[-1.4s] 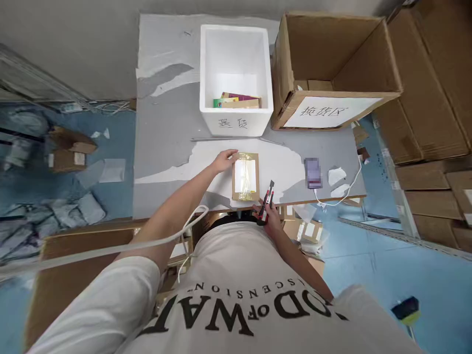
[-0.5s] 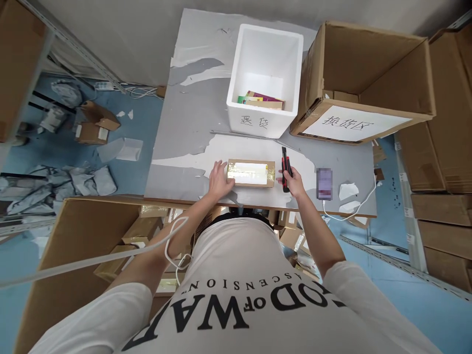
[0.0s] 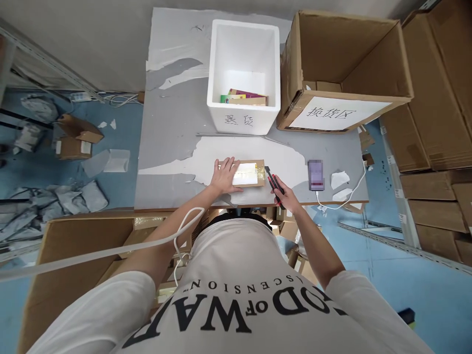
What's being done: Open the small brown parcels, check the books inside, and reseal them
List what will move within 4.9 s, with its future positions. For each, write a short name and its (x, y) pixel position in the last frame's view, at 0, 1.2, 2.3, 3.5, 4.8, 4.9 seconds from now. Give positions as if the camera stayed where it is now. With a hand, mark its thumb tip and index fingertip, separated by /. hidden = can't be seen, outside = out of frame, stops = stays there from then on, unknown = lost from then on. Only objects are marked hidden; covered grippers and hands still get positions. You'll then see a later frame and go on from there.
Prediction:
red and black utility knife: (274, 185) (289, 193) (275, 187) stops
left hand: (242, 189)/(238, 161) (243, 186)/(239, 162) (237, 204)/(238, 183) (214, 189)/(222, 167) (233, 193)/(216, 169) (233, 193)/(216, 169)
right hand: (274, 188)/(276, 175) (288, 199)/(293, 187) (248, 162)/(249, 161) (250, 197)/(248, 195) (242, 182)/(244, 172) (238, 182)/(244, 170)

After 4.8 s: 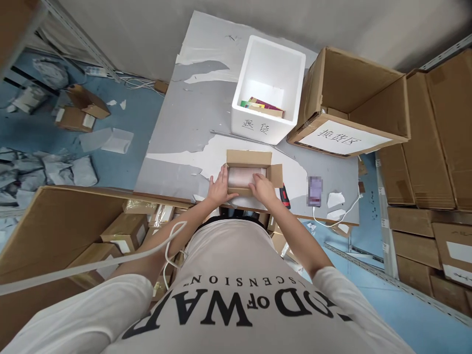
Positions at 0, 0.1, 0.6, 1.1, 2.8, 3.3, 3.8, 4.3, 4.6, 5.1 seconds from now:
small pink book: hidden hidden hidden hidden (238, 199) (264, 179) (282, 171) (274, 169) (257, 168) (267, 174)
white foam wrapping sheet: (245, 177) (244, 178) (243, 178) (241, 177) (269, 192) (254, 182) (191, 160) stops
left hand: (239, 194)/(228, 168) (239, 194)/(228, 168) (239, 193)/(227, 169) (239, 192)/(227, 168) (251, 190)/(234, 187) (232, 176)/(234, 165) (187, 169)/(175, 165) (274, 199)/(273, 178) (257, 181)/(257, 172) (253, 191)/(251, 186)

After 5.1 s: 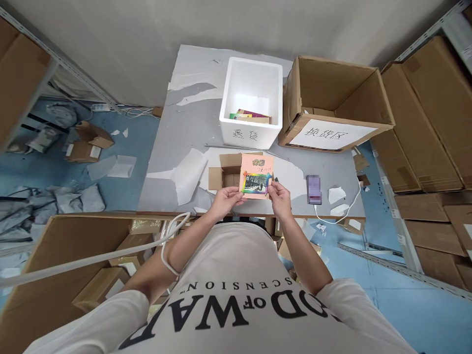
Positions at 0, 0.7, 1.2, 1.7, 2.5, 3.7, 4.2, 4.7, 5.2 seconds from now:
small brown taped parcel: (229, 174) (229, 174) (229, 174) (229, 174) (229, 174) (241, 179) (244, 179) (244, 178) (242, 187)
small pink book: (257, 176) (261, 181) (258, 176) (260, 179) (258, 144) hidden hidden hidden hidden
left hand: (245, 193)/(244, 190) (243, 194)/(246, 191) (243, 194)/(245, 190) (246, 197)/(246, 197) (233, 182)/(233, 181) (226, 204)/(226, 197) (224, 190)/(224, 187) unknown
right hand: (268, 185)/(265, 182) (275, 168)/(273, 153) (266, 159)/(262, 159) (263, 153)/(260, 158) (269, 125)/(268, 131) unknown

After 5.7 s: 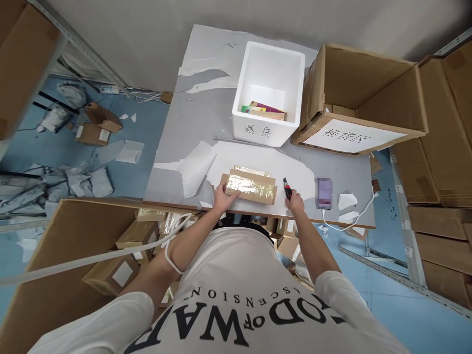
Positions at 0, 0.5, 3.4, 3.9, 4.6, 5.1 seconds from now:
small brown taped parcel: (250, 186) (246, 186) (303, 299) hidden hidden hidden
red and black utility knife: (288, 191) (247, 186) (294, 195) stops
right hand: (287, 198)/(292, 191) (255, 190)/(239, 183) (294, 317)/(300, 313) (286, 302)/(299, 307) (312, 224)/(321, 217) (313, 199)/(318, 196)

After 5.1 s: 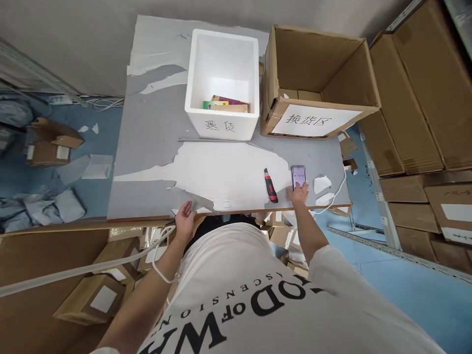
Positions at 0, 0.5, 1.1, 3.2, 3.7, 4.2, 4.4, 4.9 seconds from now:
small brown taped parcel: hidden hidden (80, 254) (105, 250) (117, 254) (126, 255) (131, 252) (119, 262)
left hand: (197, 209)/(191, 201) (202, 201)/(193, 190) (146, 252)/(121, 252) (112, 257)/(114, 257) (120, 271)/(117, 268) (110, 279)/(122, 268) (115, 275)/(126, 265) (106, 285)/(118, 273)
right hand: (289, 187)/(294, 183) (254, 179)/(261, 167) (179, 202)/(177, 183) (104, 245)/(117, 243) (123, 247)/(129, 228) (135, 233)/(141, 231) (139, 228)/(143, 230) (128, 236)/(132, 242)

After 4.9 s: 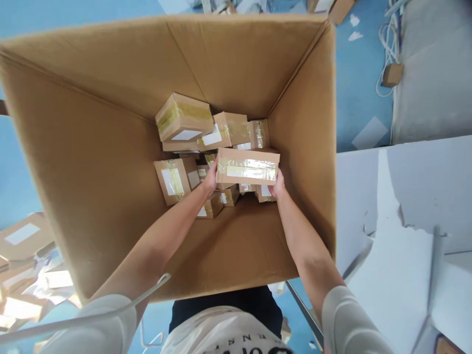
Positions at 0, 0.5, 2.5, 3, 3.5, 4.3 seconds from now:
small brown taped parcel: (248, 167) (235, 220) outside (401, 343) outside (397, 334)
left hand: (219, 157)/(229, 161) (166, 211)/(197, 197) (441, 347)/(410, 315) (375, 334)/(381, 316) (427, 349)/(394, 320) (383, 322)/(377, 303)
right hand: (275, 166)/(266, 169) (308, 208)/(286, 206) outside unknown

